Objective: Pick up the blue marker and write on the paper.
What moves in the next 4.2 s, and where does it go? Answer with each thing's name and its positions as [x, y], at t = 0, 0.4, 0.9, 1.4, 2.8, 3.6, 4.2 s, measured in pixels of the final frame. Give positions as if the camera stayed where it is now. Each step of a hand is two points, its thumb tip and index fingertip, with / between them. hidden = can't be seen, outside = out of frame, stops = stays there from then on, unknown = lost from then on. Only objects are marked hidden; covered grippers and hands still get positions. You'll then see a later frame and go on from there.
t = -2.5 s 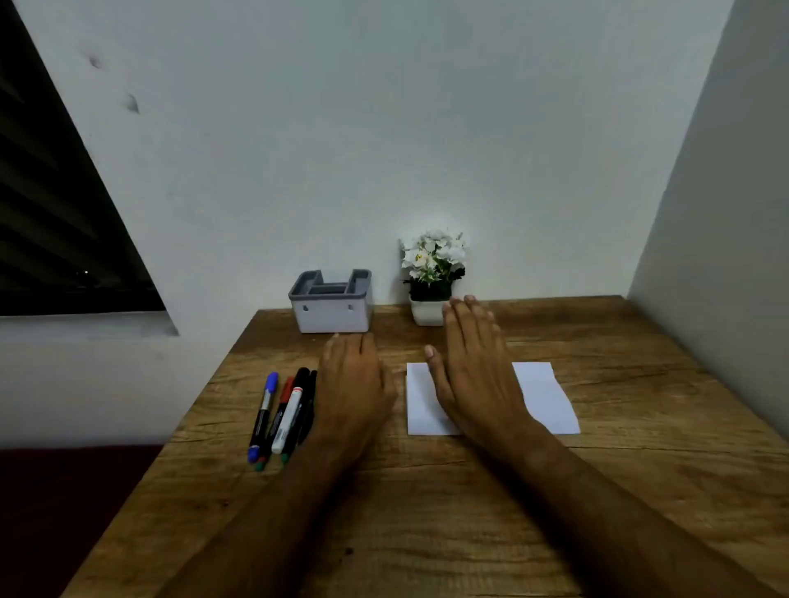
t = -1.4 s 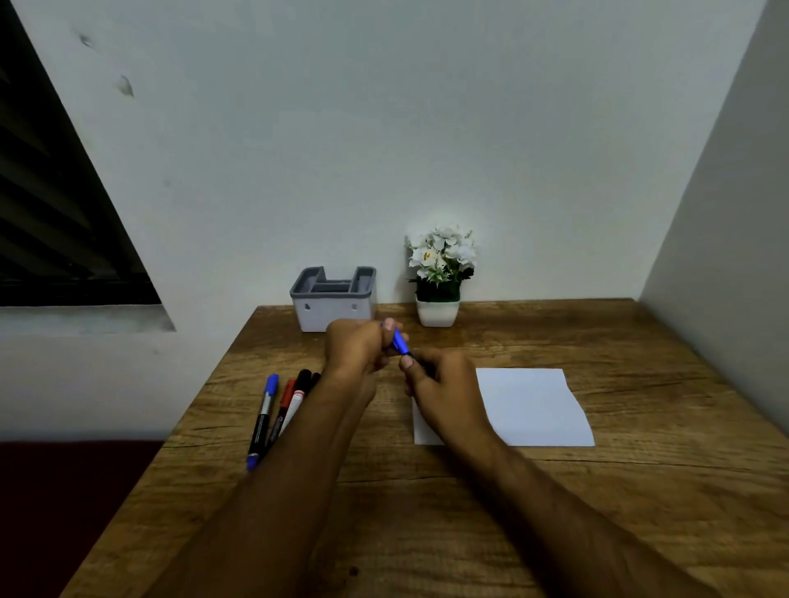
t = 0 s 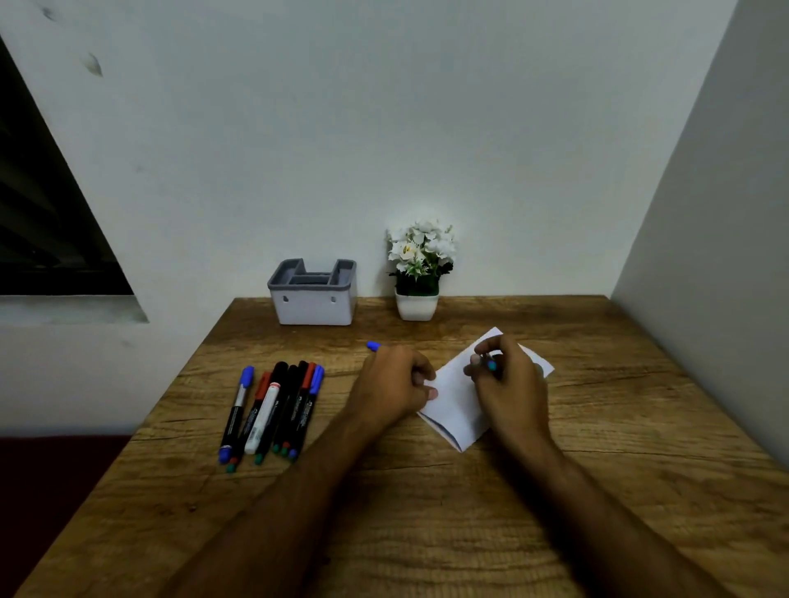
blue marker with black barrel: [489, 365] [511, 370] [489, 366] [473, 374] [473, 379] [477, 377] [482, 377]
left hand: [435, 389]/[435, 371] [417, 390]/[442, 376] stops
right hand: [479, 363]/[473, 354] [503, 371]/[491, 357] [453, 377]/[449, 377] [444, 390]/[436, 383] [442, 386]/[437, 388] [445, 385]/[440, 390] [448, 380]/[437, 380]

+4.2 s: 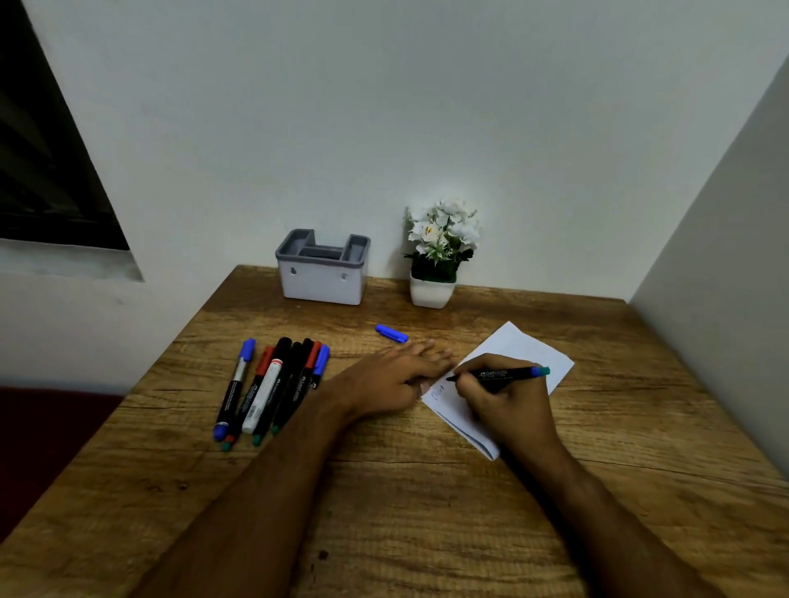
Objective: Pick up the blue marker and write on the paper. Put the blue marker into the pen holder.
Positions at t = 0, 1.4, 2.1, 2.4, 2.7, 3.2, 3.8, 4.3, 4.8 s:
blue marker with black barrel: [501, 375] [491, 350] [482, 337] [445, 316] [364, 255] [347, 230] [364, 241] stops
blue marker with black barrel: [314, 377] [314, 377] [314, 377] [314, 377] [314, 377] [314, 377] [314, 377] [314, 377] [368, 382]
blue marker cap: [392, 334] [423, 323] [436, 321] [407, 298] [344, 219] [343, 203] [367, 232] stops
blue marker cap: [322, 359] [322, 359] [322, 359] [322, 359] [322, 359] [322, 359] [322, 359] [347, 349] [374, 338]
left hand: [430, 379]/[455, 352] [425, 314]/[421, 314] [438, 320]/[432, 314] [415, 307]/[403, 288] [357, 235]/[340, 211] [345, 211]/[341, 191] [336, 228]/[331, 214] [337, 343]/[328, 321] [373, 329]/[374, 322]
right hand: [464, 375]/[453, 374] [469, 336]/[457, 325] [453, 323]/[460, 334] [423, 321]/[432, 306] [427, 333]/[420, 329] [396, 332]/[388, 312] [388, 331]/[381, 310] [387, 347]/[381, 326] [394, 339]/[392, 330]

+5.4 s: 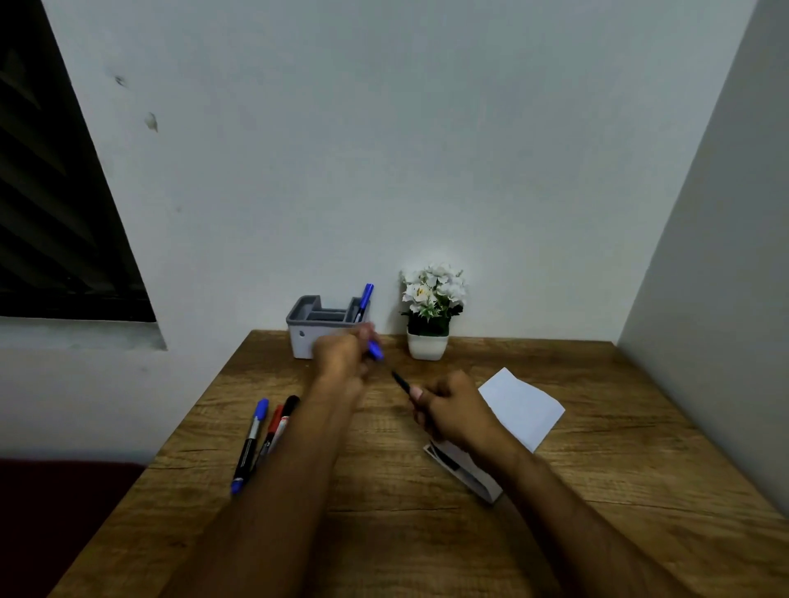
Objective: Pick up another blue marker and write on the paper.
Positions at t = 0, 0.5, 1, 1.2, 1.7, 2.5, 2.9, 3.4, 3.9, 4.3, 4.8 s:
blue marker with black barrel: [412, 393] [466, 404] [500, 364] [516, 392] [507, 413] [486, 420] [490, 420] [490, 416] stops
blue marker cap: [375, 350] [398, 390] [396, 395] [396, 397] stops
left hand: [368, 336]/[375, 329] [415, 397]/[402, 382] [450, 422]/[453, 394] [446, 436]/[452, 406] [435, 438]/[455, 401] stops
right hand: [416, 387]/[413, 415] [451, 382]/[448, 398] [494, 372]/[477, 362] [482, 389]/[476, 378] [475, 421]/[467, 416] [460, 430]/[451, 428] [462, 428]/[454, 429] [463, 423]/[456, 424] [464, 421]/[457, 421] stops

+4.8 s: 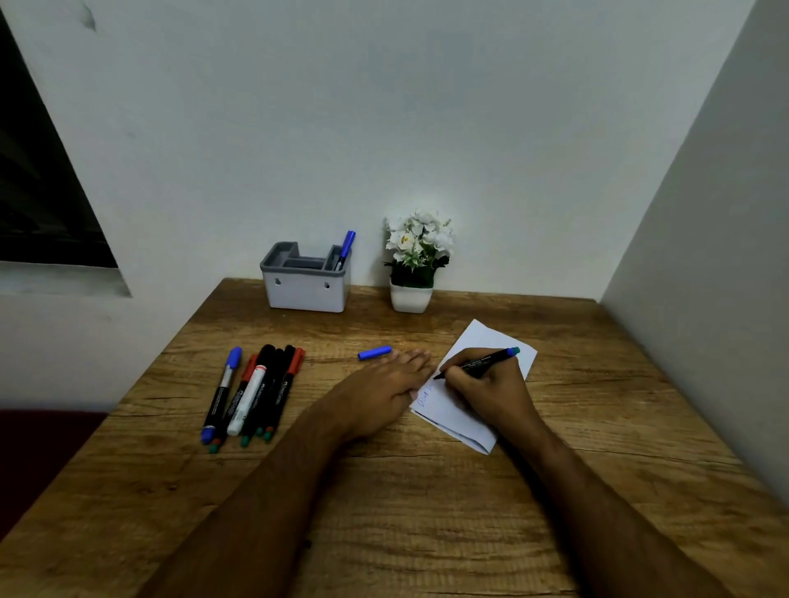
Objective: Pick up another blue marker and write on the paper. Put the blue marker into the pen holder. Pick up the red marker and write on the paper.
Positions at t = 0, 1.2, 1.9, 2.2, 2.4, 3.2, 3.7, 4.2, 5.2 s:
blue marker with black barrel: [478, 364] [450, 348] [431, 348] [429, 336] [410, 324] [323, 235] [340, 249] stops
red marker with black barrel: [284, 392] [284, 392] [284, 392] [284, 392] [284, 392] [284, 392] [284, 392] [284, 392] [392, 336]
blue marker cap: [375, 353] [381, 326] [396, 338] [392, 327] [376, 310] [318, 213] [342, 241] stops
red marker cap: [296, 360] [296, 360] [296, 360] [296, 360] [296, 360] [296, 360] [296, 360] [322, 342] [380, 303]
left hand: [417, 384]/[436, 354] [377, 317]/[376, 315] [391, 337]/[390, 332] [387, 332]/[388, 325] [382, 324]/[381, 309] [318, 226]/[315, 204] [319, 252]/[318, 241] [319, 353]/[306, 324] [376, 291]/[376, 293]
right hand: [452, 370]/[441, 372] [431, 338]/[419, 331] [409, 343]/[408, 341] [402, 329]/[401, 329] [389, 321]/[392, 313] [379, 321]/[377, 323] [373, 328]/[369, 331] [362, 350]/[355, 342] [379, 321]/[376, 333]

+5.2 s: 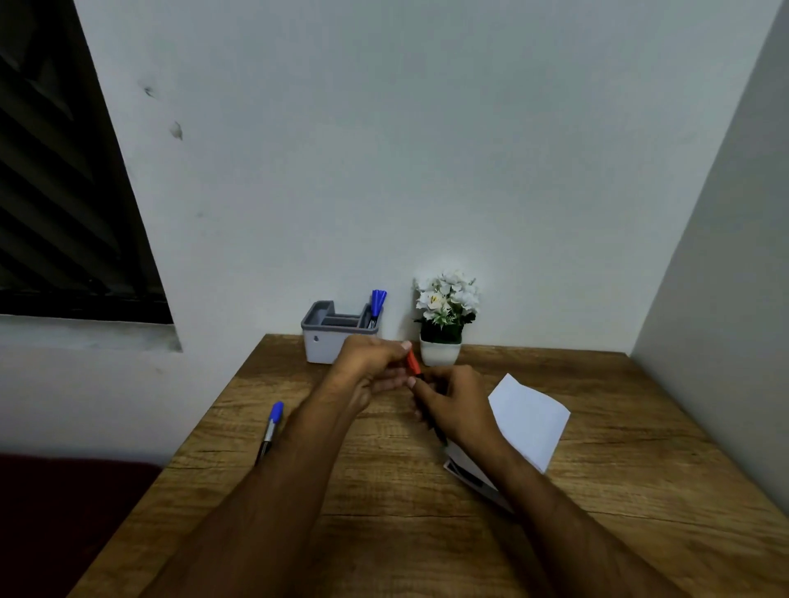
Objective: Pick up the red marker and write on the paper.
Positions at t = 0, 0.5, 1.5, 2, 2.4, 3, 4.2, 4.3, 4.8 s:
red marker with black barrel: [427, 395] [450, 395] [554, 387] [525, 414] [511, 410] [506, 414] [509, 408] stops
red marker cap: [413, 361] [372, 339] [404, 379] [423, 403] stops
left hand: [409, 349]/[409, 352] [368, 334]/[376, 331] [466, 442]/[464, 423] [460, 441]/[462, 405] stops
right hand: [412, 379]/[410, 390] [451, 384]/[445, 411] [516, 387]/[508, 380] [492, 423]/[480, 418] [482, 427]/[475, 426] [478, 426]/[471, 428] [484, 419]/[476, 424] stops

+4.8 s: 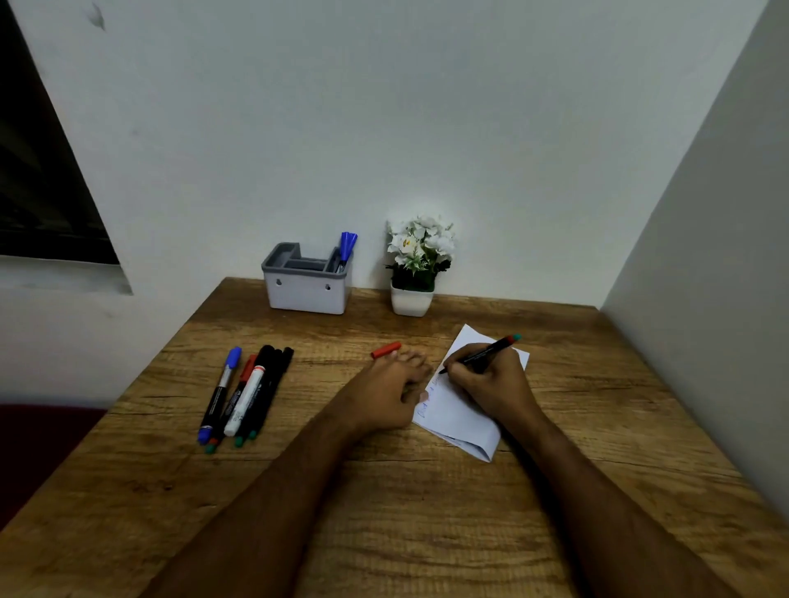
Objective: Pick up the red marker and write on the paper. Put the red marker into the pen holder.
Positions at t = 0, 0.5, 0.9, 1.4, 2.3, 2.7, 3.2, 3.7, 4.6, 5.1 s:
red marker with black barrel: [482, 354] [488, 350] [484, 341] [478, 347] [448, 349] [421, 327] [330, 240] [327, 217] [336, 249] [336, 249]
red marker cap: [386, 350] [386, 350] hidden hidden [413, 339] [394, 306] [312, 206] [322, 183] [339, 241] [339, 241]
left hand: [426, 392]/[430, 353] [425, 373]/[427, 352] [404, 342]/[410, 331] [391, 335]/[393, 338] [414, 334]/[408, 336] [386, 298]/[384, 295] [314, 207]/[306, 192] [324, 188]/[312, 170] [317, 299]/[316, 291] [303, 350]/[305, 334]
right hand: [455, 365]/[447, 369] [459, 356]/[449, 357] [453, 343]/[446, 337] [448, 344]/[441, 340] [420, 342]/[421, 343] [393, 333]/[400, 316] [388, 345]/[378, 337] [381, 343]/[376, 342] [368, 351]/[362, 349] [357, 369]/[350, 364]

